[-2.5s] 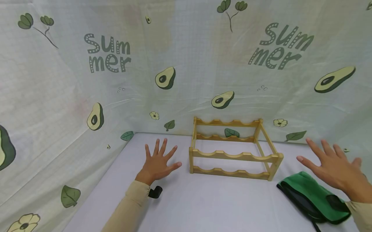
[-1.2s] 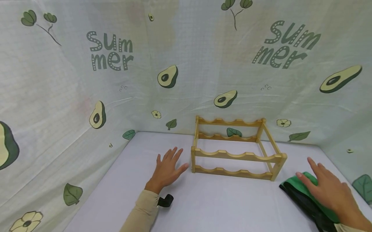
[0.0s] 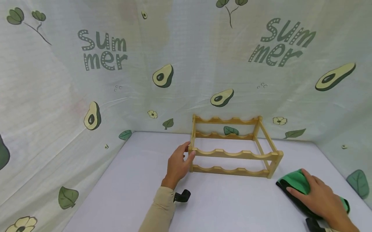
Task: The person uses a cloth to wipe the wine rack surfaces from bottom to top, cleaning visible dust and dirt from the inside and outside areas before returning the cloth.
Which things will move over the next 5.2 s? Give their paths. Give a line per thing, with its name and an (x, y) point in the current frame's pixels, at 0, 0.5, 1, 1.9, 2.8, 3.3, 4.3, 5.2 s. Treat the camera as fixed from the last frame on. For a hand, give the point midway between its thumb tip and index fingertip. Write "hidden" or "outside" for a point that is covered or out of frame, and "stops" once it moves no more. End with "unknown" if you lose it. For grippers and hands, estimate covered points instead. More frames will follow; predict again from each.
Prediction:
green and black cloth: (306, 191) (305, 190) (305, 190) (301, 190) (299, 183) (299, 177) (266, 171) (213, 167)
right hand: (302, 180) (304, 181) (318, 185) (309, 192) (315, 182) (314, 174) (276, 166) (220, 163)

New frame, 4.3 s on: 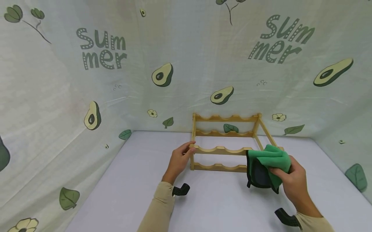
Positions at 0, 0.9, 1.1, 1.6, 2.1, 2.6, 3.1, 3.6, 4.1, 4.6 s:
green and black cloth: (268, 166) (215, 164) (209, 170) (206, 178) (204, 175) (210, 173) (229, 173) (238, 173) (249, 172) (257, 171)
right hand: (277, 162) (222, 160) (214, 166) (208, 175) (207, 170) (214, 169) (234, 170) (245, 170) (264, 172) (270, 172)

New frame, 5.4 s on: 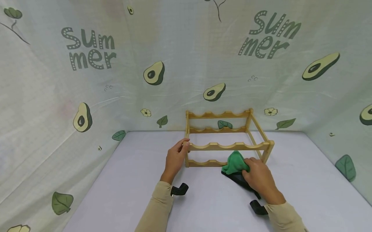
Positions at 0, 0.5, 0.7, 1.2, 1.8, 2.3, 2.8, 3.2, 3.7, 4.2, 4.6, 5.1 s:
green and black cloth: (238, 169) (218, 174) (209, 176) (198, 174) (207, 172) (226, 171) (242, 171) (246, 170) (249, 170) (255, 170) (258, 170) (265, 169)
right hand: (247, 168) (225, 173) (214, 173) (202, 170) (216, 168) (235, 167) (253, 167) (259, 168) (263, 167) (268, 170) (272, 168) (277, 161)

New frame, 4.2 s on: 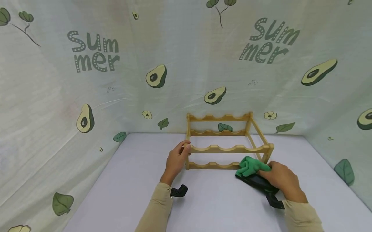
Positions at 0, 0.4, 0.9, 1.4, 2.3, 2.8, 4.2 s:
green and black cloth: (255, 172) (257, 173) (264, 171) (269, 158) (270, 159) (266, 170) (262, 173)
right hand: (268, 172) (271, 170) (276, 164) (284, 152) (282, 156) (276, 165) (273, 169)

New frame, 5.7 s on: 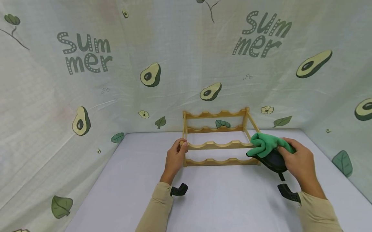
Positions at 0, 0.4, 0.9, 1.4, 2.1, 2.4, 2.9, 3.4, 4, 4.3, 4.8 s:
green and black cloth: (269, 151) (268, 152) (264, 168) (263, 169) (259, 175) (260, 173) (264, 169) (269, 158) (265, 154) (264, 155) (240, 154)
right hand: (285, 144) (281, 147) (277, 160) (277, 160) (264, 171) (267, 167) (270, 162) (276, 151) (277, 148) (273, 151) (248, 149)

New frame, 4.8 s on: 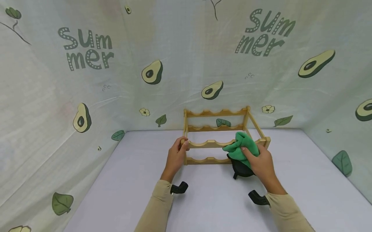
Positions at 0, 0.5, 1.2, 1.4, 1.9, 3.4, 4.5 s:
green and black cloth: (242, 153) (223, 155) (196, 155) (195, 154) (203, 153) (250, 151) (252, 151)
right hand: (249, 148) (229, 151) (198, 152) (196, 151) (206, 150) (258, 145) (261, 145)

